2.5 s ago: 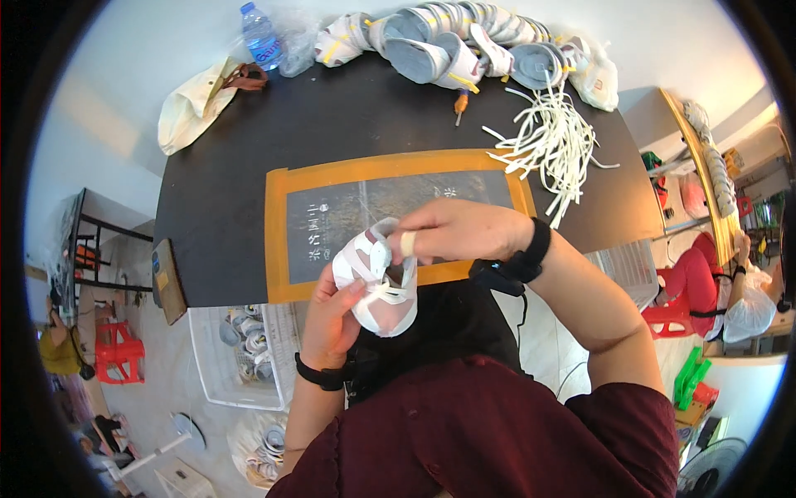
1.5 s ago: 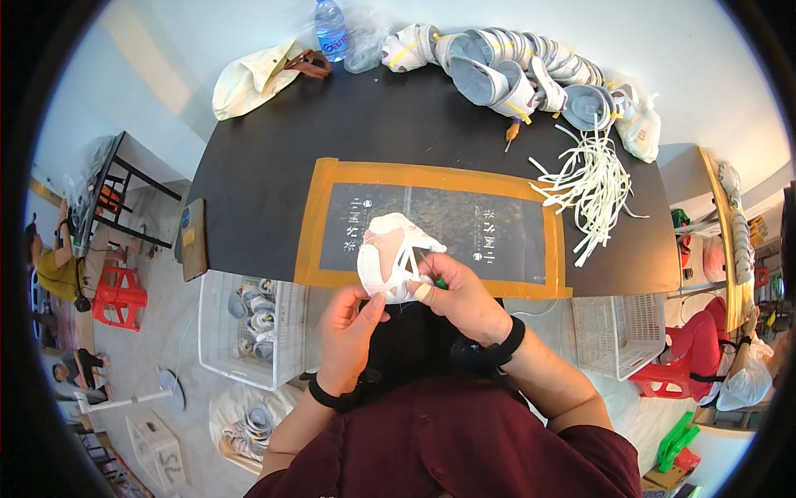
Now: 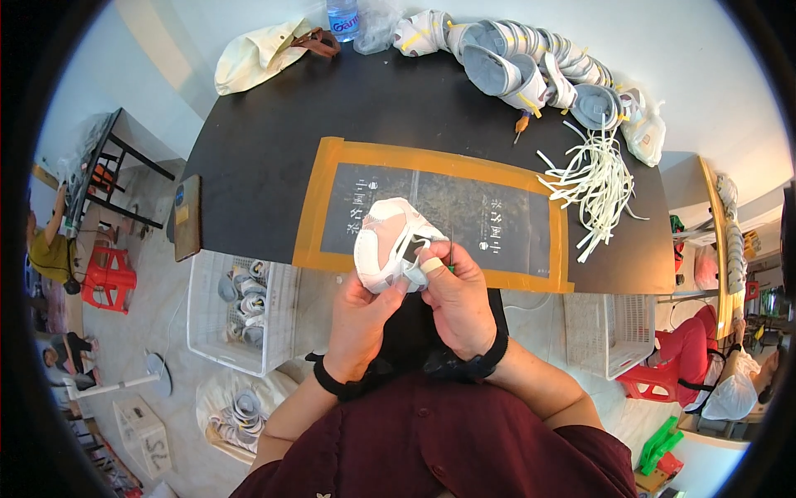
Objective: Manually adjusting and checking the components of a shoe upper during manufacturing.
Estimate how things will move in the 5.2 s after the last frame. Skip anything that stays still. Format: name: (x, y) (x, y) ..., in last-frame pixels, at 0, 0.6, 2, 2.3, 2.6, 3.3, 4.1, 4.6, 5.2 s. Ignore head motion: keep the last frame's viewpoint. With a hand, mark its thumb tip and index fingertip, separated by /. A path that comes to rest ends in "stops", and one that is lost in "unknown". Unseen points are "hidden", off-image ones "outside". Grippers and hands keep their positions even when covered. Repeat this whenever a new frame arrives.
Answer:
white and pink shoe upper: (392, 244) (396, 244) (393, 246) (393, 244) (403, 236) (404, 223) stops
green-handled lacing hook tool: (449, 268) (447, 271) hidden hidden hidden hidden hidden (443, 248) hidden
left hand: (402, 284)/(396, 254) (408, 282)/(400, 255) (402, 278)/(395, 260) (402, 277)/(396, 256) (403, 270)/(397, 255) (403, 255)/(402, 232) (407, 256)/(404, 233) (407, 254)/(405, 236) (407, 249)/(406, 234)
right hand: (425, 255)/(423, 254) (427, 257)/(427, 258) (445, 305)/(428, 278) (445, 302)/(426, 277) (439, 291)/(425, 268) (452, 288)/(449, 271) (431, 263)/(417, 245) (431, 250)/(432, 242) (452, 273)/(435, 251)

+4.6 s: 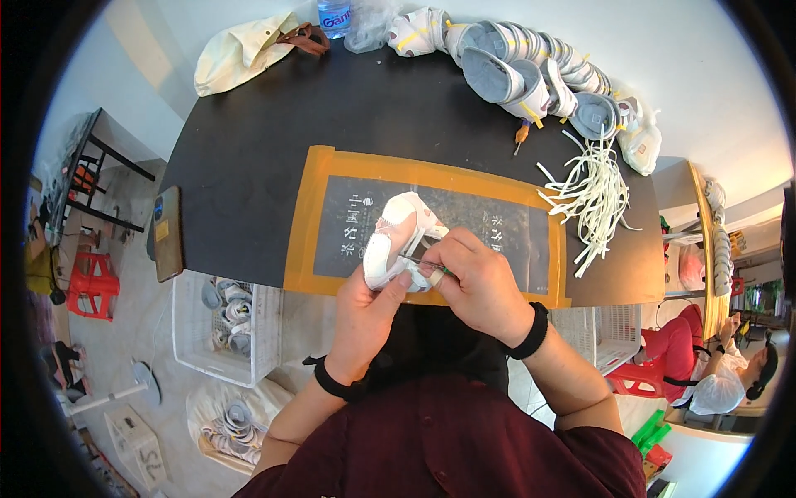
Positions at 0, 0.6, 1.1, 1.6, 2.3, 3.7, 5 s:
green-handled lacing hook tool: (444, 270) hidden hidden hidden hidden hidden (449, 289)
left hand: (407, 276)/(403, 255) (406, 271)/(404, 254) (405, 274)/(404, 254) (403, 274)/(403, 253) (405, 275)/(404, 256) (410, 285)/(406, 271) (408, 287)/(408, 277)
right hand: (432, 272)/(433, 264) (453, 295)/(437, 274) (445, 298)/(433, 278) (446, 294)/(430, 271) (451, 298)/(428, 274) (454, 308)/(432, 280) (429, 287)/(424, 272)

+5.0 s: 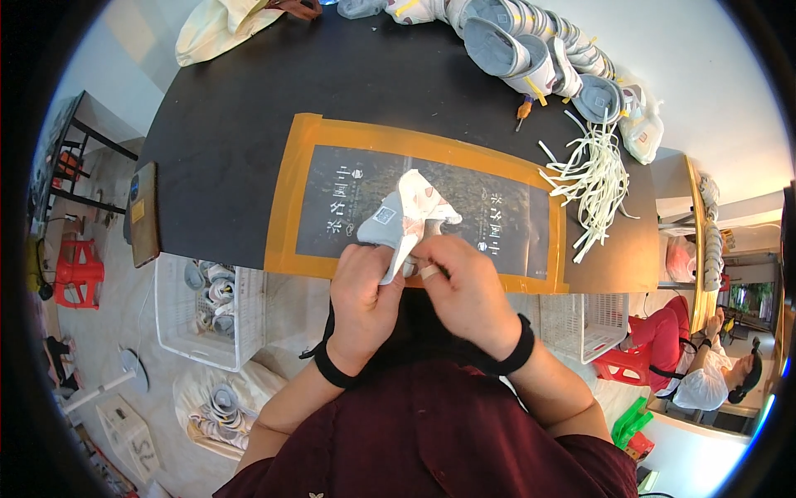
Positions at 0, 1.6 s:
white and pink shoe upper: (408, 222) (396, 237)
green-handled lacing hook tool: (444, 271) (466, 271)
right hand: (422, 269)/(417, 253) (432, 268)/(439, 250)

